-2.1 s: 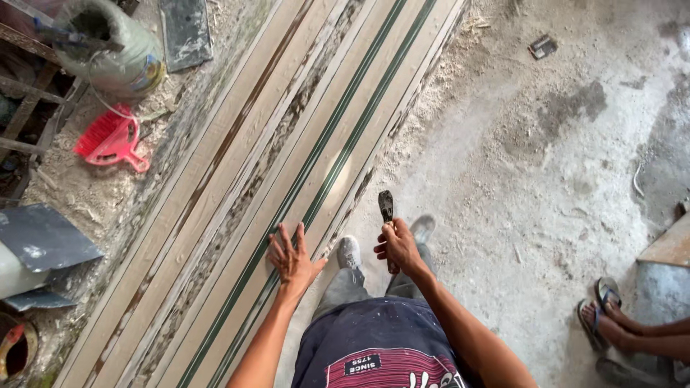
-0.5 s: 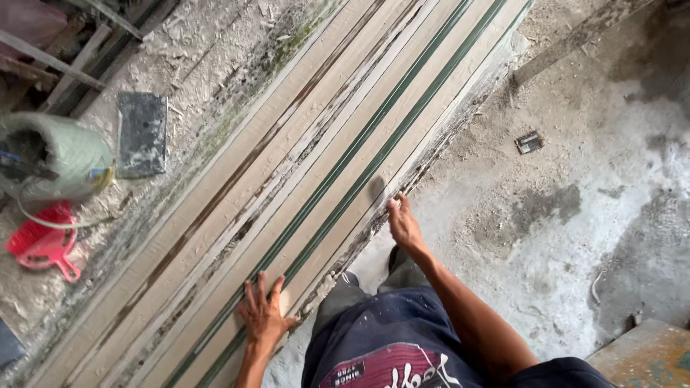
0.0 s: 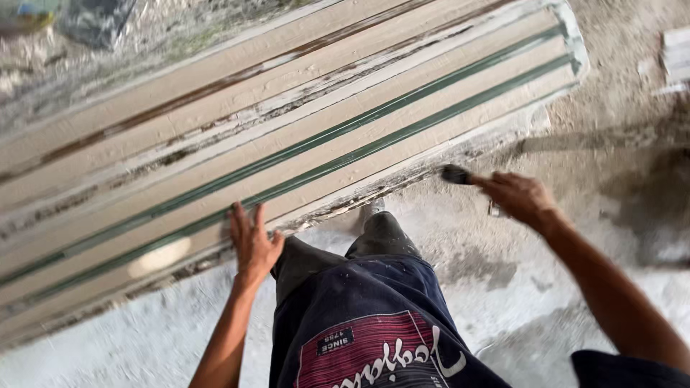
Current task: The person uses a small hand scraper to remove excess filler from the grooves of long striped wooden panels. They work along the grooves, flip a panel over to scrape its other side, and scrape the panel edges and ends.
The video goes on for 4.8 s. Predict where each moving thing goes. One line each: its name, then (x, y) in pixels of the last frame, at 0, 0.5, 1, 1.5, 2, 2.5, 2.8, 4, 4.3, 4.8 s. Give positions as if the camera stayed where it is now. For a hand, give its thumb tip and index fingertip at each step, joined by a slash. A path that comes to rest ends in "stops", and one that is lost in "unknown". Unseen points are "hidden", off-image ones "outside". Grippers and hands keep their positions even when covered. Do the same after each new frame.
small hand scraper: (466, 177) (361, 200) (278, 232) (246, 252) (193, 264) (161, 278) (140, 291) (99, 302) (78, 303) (83, 308)
left hand: (275, 235)/(260, 205) (330, 234)/(318, 211) (274, 244)/(258, 229) (235, 267)/(212, 250) (206, 278)/(181, 268) (161, 287)/(135, 281) (110, 303)/(89, 299) (24, 341)/(10, 337) (5, 344)/outside (4, 346)/outside
right hand: (488, 190)/(470, 175) (396, 193)/(371, 197) (313, 223)/(291, 221) (288, 244)/(260, 242) (227, 256)/(198, 255) (192, 271)/(173, 269) (163, 290)/(142, 286) (118, 301)/(97, 298) (105, 304)/(88, 295) (100, 314)/(88, 305)

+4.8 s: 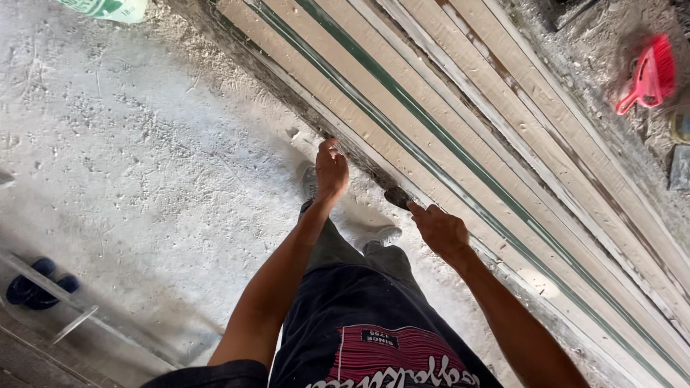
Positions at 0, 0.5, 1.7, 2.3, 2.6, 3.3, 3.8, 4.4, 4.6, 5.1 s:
small hand scraper: (401, 199) (391, 189) (503, 281) (560, 331) (616, 376) (611, 379) outside outside outside outside
long panel with green stripes: (469, 185) (469, 185) (469, 185) (478, 209) (487, 231) (508, 253) (501, 248) (499, 255) (507, 266) (510, 266)
left hand: (339, 149)/(333, 132) (325, 146)/(317, 133) (487, 248)/(497, 237) (556, 277)/(576, 263) (565, 288)/(590, 271) (574, 341)/(600, 310) (574, 340)/(592, 294) (571, 346)/(594, 309) (586, 367)/(613, 338) (590, 377)/(614, 343)
right hand: (415, 224)/(411, 205) (390, 210)/(392, 195) (514, 277)/(510, 274) (566, 331)/(557, 324) (613, 372)/(601, 366) (621, 384)/(615, 378) outside outside outside outside

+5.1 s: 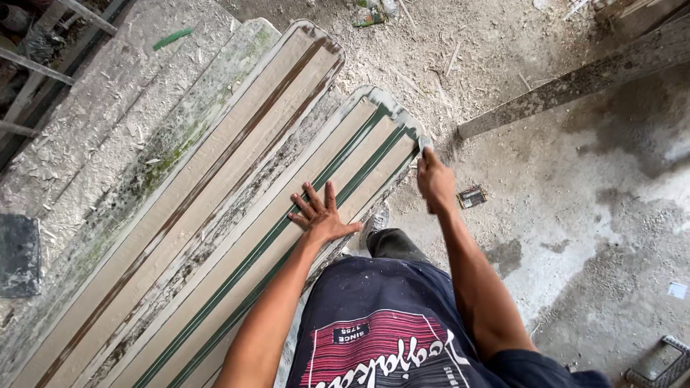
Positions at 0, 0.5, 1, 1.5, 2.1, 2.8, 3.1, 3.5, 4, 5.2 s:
small hand scraper: (425, 148) (420, 135) (427, 140) (412, 124) (414, 130) (404, 119) (375, 95) (377, 95) (379, 96) (427, 159)
long panel with green stripes: (275, 253) (275, 256) (271, 261) (262, 270) (269, 268) (269, 262) (272, 258) (280, 249) (276, 257) (276, 255)
left hand: (361, 227)/(325, 181) (364, 225)/(328, 180) (365, 229)/(328, 185) (374, 178)/(332, 146) (359, 156)/(330, 142) (358, 156)/(327, 142) (356, 156)/(324, 142) (361, 135)/(327, 125) (358, 135)/(322, 127) (373, 152)/(317, 135)
right hand: (423, 164)/(423, 157) (419, 146)/(421, 144) (430, 151)/(430, 146) (424, 140)/(420, 132) (417, 141)/(409, 125) (410, 122)/(398, 108) (393, 111)/(386, 105) (393, 112)/(388, 103) (401, 102)/(391, 100) (441, 171)/(435, 162)

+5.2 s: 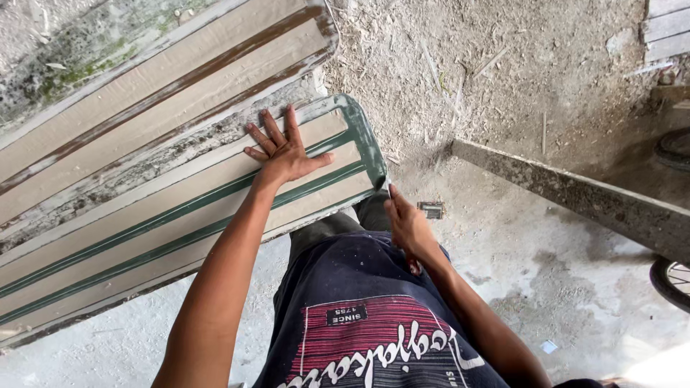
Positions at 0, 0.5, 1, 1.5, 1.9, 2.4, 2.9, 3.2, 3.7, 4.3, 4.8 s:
small hand scraper: (387, 188) (381, 177) (369, 100) (362, 88) (325, 98) (254, 120) (342, 80) (296, 97) (246, 110) (187, 140) (325, 99)
long panel with green stripes: (183, 228) (167, 233) (160, 236) (186, 227) (183, 231) (175, 236) (193, 225) (191, 223) (189, 223) (164, 234) (151, 242)
left hand: (334, 159)/(284, 107) (322, 159)/(282, 115) (295, 181)/(234, 150) (292, 177)/(236, 139) (295, 174)/(239, 143) (299, 164)/(219, 151) (296, 180)/(226, 195) (297, 183)/(231, 192) (298, 182)/(232, 191) (311, 185)/(246, 182) (308, 206)/(260, 183)
right hand: (392, 209)/(394, 193) (381, 186)/(385, 167) (372, 105)/(370, 93) (363, 92)/(357, 89) (328, 106)/(312, 94) (267, 120)/(254, 122) (355, 85)/(349, 75) (322, 95)/(304, 79) (254, 111)/(257, 100) (207, 140)/(194, 121) (307, 108)/(328, 80)

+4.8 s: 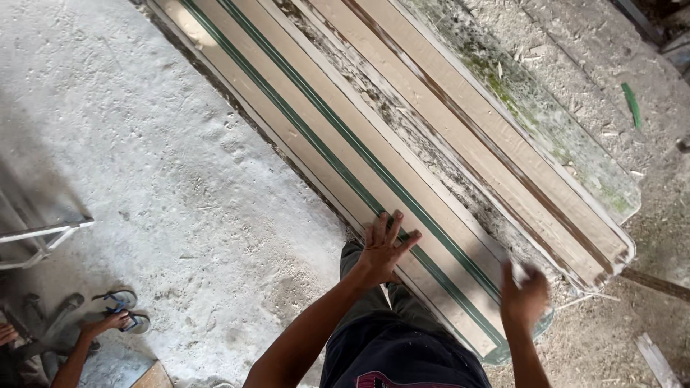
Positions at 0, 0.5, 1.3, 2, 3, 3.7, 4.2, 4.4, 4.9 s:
small hand scraper: (516, 272) (534, 329) (565, 328) (525, 305) (547, 311) (507, 258) (471, 226) (519, 275) (475, 241)
long panel with green stripes: (313, 135) (338, 149) (346, 148) (342, 153) (353, 179) (352, 175) (344, 169) (342, 170) (335, 168)
left hand: (402, 274)/(419, 232) (336, 171)/(305, 186) (360, 194)/(356, 206) (331, 170)/(331, 181) (406, 212)/(357, 169) (406, 214)/(354, 168) (397, 214)/(350, 172) (396, 216)/(351, 172) (402, 217)/(355, 174)
right hand: (506, 261)/(527, 267) (516, 306)/(515, 333) (541, 306)/(541, 338) (510, 298)/(509, 315) (544, 318)/(548, 299) (516, 282)/(520, 266) (472, 244)/(481, 239) (514, 283)/(514, 263) (479, 259)/(478, 246)

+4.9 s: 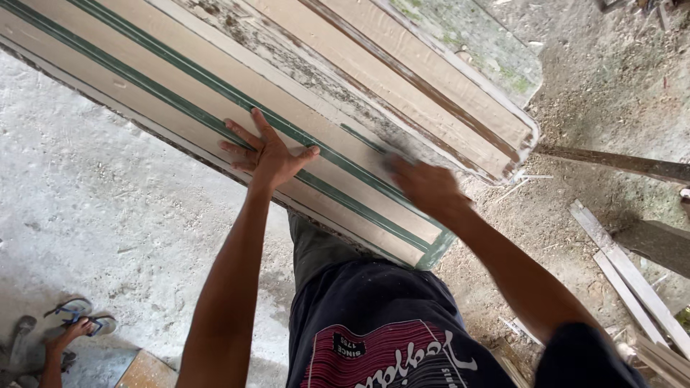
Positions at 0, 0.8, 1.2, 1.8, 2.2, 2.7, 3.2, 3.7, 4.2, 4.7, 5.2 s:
small hand scraper: (389, 161) (350, 123) (396, 154) (357, 127) (347, 130) (285, 76) (229, 68) (268, 67) (275, 78) (287, 88) (277, 77)
long panel with green stripes: (221, 116) (214, 107) (193, 96) (194, 91) (186, 90) (114, 48) (111, 42) (96, 39) (100, 40) (100, 41) (92, 35)
left hand: (315, 154)/(250, 118) (322, 157)/(260, 118) (291, 125)/(217, 68) (299, 136)/(226, 81) (293, 137)/(224, 83) (298, 136)/(242, 87) (216, 89)/(140, 25) (213, 92)/(137, 27) (218, 94)/(143, 30) (219, 98)/(146, 32) (214, 98)/(142, 31)
right hand: (395, 178)/(394, 166) (357, 138)/(364, 131) (395, 168)/(399, 155) (357, 145)/(363, 129) (355, 150)/(350, 136) (287, 93)/(292, 80) (241, 87)/(242, 75) (263, 80)/(276, 70) (269, 96)/(281, 86) (286, 104)/(302, 93) (273, 93)/(288, 81)

